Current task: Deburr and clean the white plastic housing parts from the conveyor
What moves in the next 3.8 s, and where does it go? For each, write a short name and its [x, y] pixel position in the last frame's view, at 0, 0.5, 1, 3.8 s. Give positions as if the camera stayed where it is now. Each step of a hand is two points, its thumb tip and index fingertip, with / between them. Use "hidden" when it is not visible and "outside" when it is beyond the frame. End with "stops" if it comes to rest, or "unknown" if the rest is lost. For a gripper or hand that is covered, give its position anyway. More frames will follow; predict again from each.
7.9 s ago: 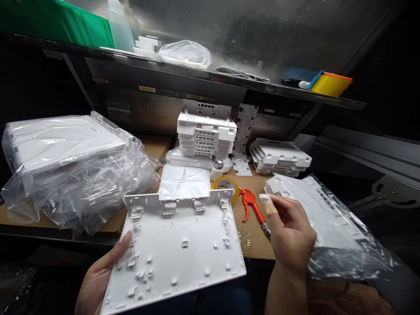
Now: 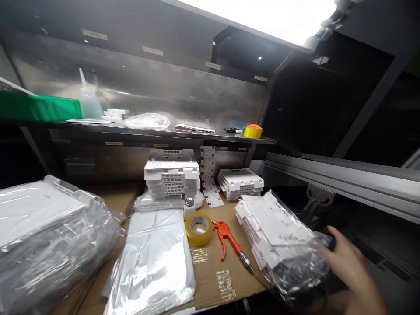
right hand: [315, 240]/[323, 229] [175, 176]/[177, 163] [159, 178]/[162, 173] [99, 200]/[105, 191]

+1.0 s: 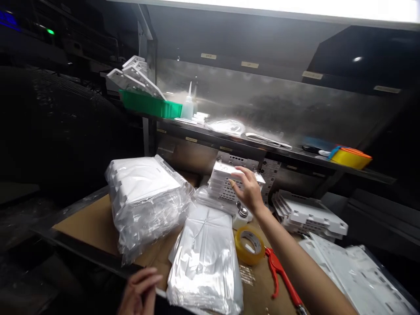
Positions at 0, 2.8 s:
left hand: [154, 278]/[159, 277] outside
right hand: [229, 179]/[230, 175] [192, 185]/[191, 178]

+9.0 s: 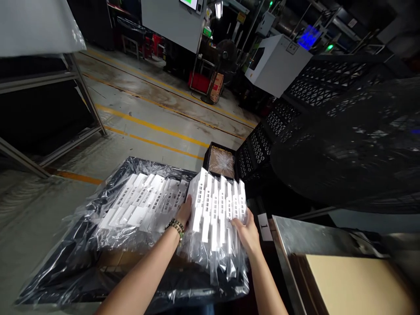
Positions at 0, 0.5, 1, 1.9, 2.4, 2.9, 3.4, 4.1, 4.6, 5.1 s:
stack of bagged white housings: [215, 214] [213, 215] [206, 215] [203, 215] [203, 211] [203, 213] [202, 212] [200, 211] stops
row of bagged white housings: [143, 205] [143, 205] [143, 205] [147, 205] [148, 204] [148, 204] [148, 204] [145, 205] [152, 206] [153, 205]
right hand: [236, 219]/[246, 208] [231, 218]/[244, 207] [215, 222]/[227, 209] [177, 248]/[180, 244] [204, 227]/[218, 213] [203, 253]/[205, 247] [212, 216]/[218, 211] [209, 212]/[216, 210] [211, 211]/[213, 209] [207, 212]/[215, 204]

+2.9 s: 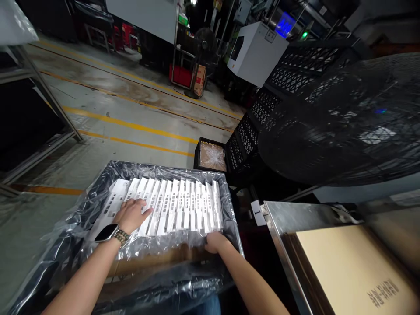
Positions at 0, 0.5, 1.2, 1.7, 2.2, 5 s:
left hand: [151, 208]/[145, 204] [142, 207]/[136, 203] [142, 204]/[132, 197] [132, 202]/[118, 203] [133, 195]/[124, 189] unknown
right hand: [202, 246]/[204, 240] [207, 210]/[212, 204] [204, 206]/[211, 203] [206, 205]/[208, 202] [202, 206]/[209, 198] unknown

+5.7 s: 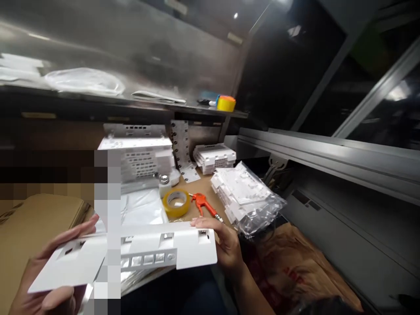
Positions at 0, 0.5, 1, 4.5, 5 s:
white plastic housing panel: [128, 252] [133, 269] [139, 268] hidden hidden
small white wiping pad: hidden hidden hidden [166, 215] [148, 237]
right hand: [205, 237]/[199, 227] [200, 247]/[197, 234] [199, 247]/[195, 236] [174, 219]/[170, 216] [154, 244]/[152, 237]

